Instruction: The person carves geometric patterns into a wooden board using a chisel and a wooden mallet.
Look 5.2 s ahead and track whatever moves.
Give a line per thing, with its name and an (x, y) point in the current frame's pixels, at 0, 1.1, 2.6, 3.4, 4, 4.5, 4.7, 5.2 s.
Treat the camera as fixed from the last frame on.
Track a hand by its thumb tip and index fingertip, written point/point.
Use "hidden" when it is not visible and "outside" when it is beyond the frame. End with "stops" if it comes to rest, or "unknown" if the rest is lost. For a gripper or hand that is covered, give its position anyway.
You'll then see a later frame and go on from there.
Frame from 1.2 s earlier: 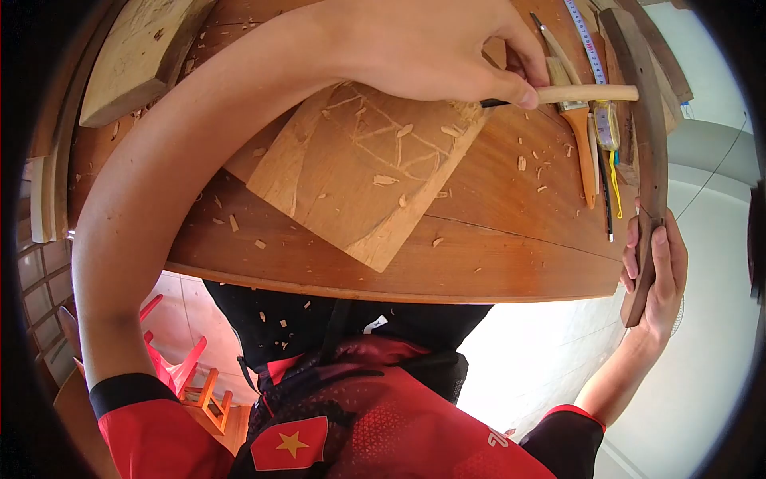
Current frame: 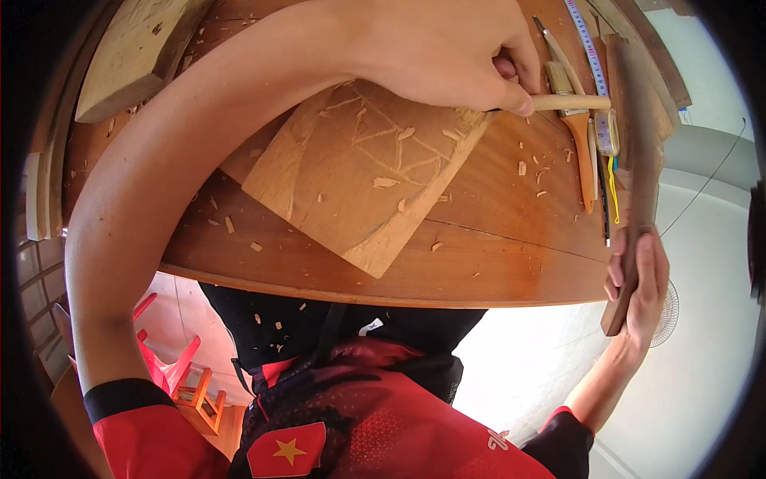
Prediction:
wood-handled chisel: (553, 103) outside (518, 50) (545, 35) (535, 43) (535, 48) (544, 50) (543, 49)
long dark wooden mallet stick: (643, 174) (612, 93) (586, 112) (661, 113) (694, 115) (687, 116) (710, 123) (714, 128)
left hand: (527, 102)/(508, 91) outside (492, 87)/(486, 74) (546, 82)/(504, 69) (544, 80)/(554, 39) (513, 71)/(537, 35) (507, 68)/(544, 34) (514, 76)/(545, 33)
right hand: (646, 231)/(625, 212) (570, 155)/(599, 117) (583, 101)/(568, 75) (674, 169)/(655, 129) (698, 167)/(682, 149) (698, 172)/(681, 140) (721, 185)/(694, 152) (722, 185)/(697, 156)

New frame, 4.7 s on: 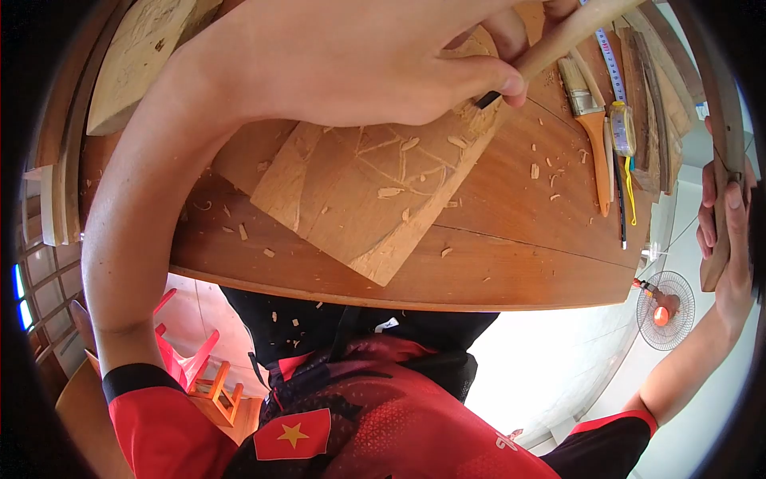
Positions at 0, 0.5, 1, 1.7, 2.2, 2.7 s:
wood-handled chisel: (546, 51) (544, 51) (540, 48) (524, 43) (529, 48) (517, 49)
long dark wooden mallet stick: (725, 126) (729, 132) (732, 131) (684, 84) (680, 93) (671, 95)
left hand: (508, 72)/(545, 34) (514, 82)/(545, 34) (522, 87)/(544, 42) (528, 85)/(549, 47) (529, 89)/(540, 59) (523, 80)/(495, 62)
right hand: (736, 194)/(709, 156) (737, 194)/(712, 161) (737, 176)/(716, 146) (685, 107)/(661, 96) (694, 108)/(669, 107) (694, 102)/(678, 125)

